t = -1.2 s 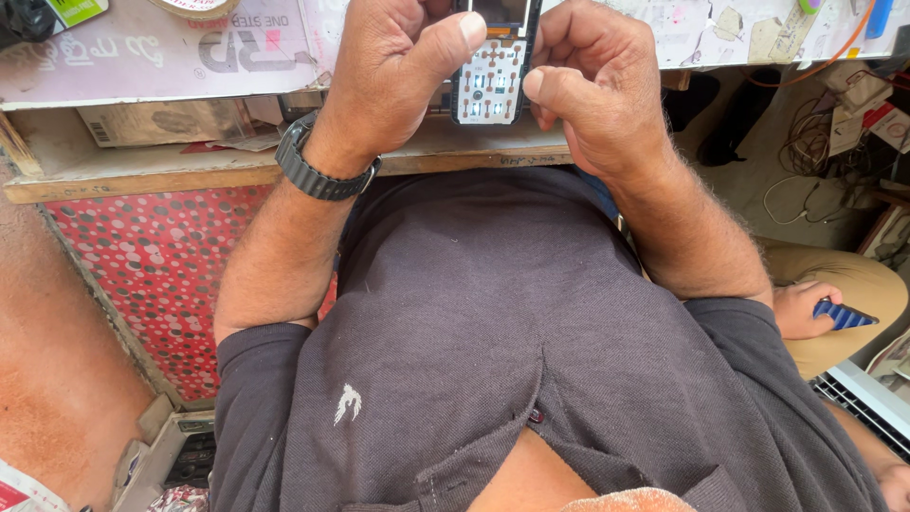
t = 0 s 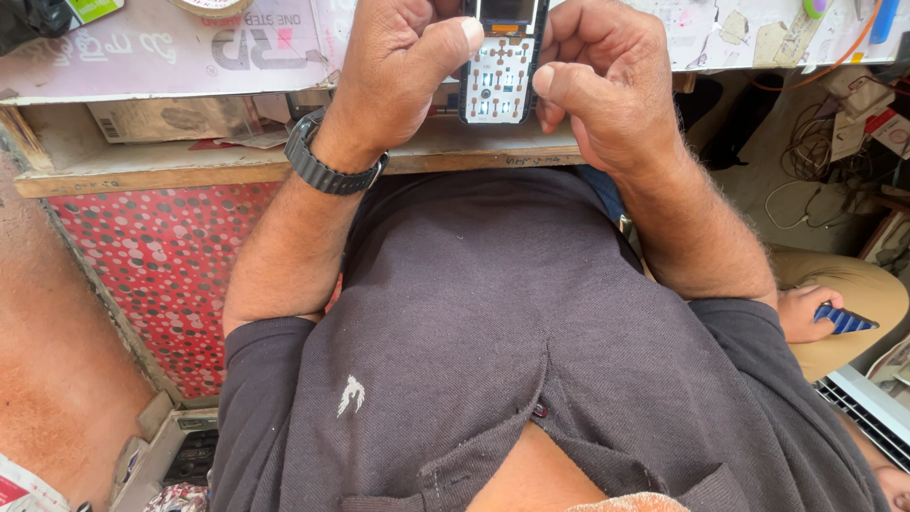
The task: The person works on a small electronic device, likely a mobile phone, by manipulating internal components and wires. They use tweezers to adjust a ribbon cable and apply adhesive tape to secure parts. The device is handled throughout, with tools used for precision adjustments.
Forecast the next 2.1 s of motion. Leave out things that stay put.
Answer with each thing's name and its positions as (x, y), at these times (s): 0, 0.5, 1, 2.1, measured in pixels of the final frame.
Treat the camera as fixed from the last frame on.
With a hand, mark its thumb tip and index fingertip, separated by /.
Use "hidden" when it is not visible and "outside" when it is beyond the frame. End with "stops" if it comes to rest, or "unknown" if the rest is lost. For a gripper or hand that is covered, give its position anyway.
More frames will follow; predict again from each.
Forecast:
left hand: (473, 31)/(487, 21) (474, 29)/(489, 15) (477, 31)/(491, 24) (481, 33)/(509, 4)
right hand: (546, 73)/(531, 52) (546, 67)/(532, 42) (554, 2)/(549, 21) (551, 4)/(543, 27)

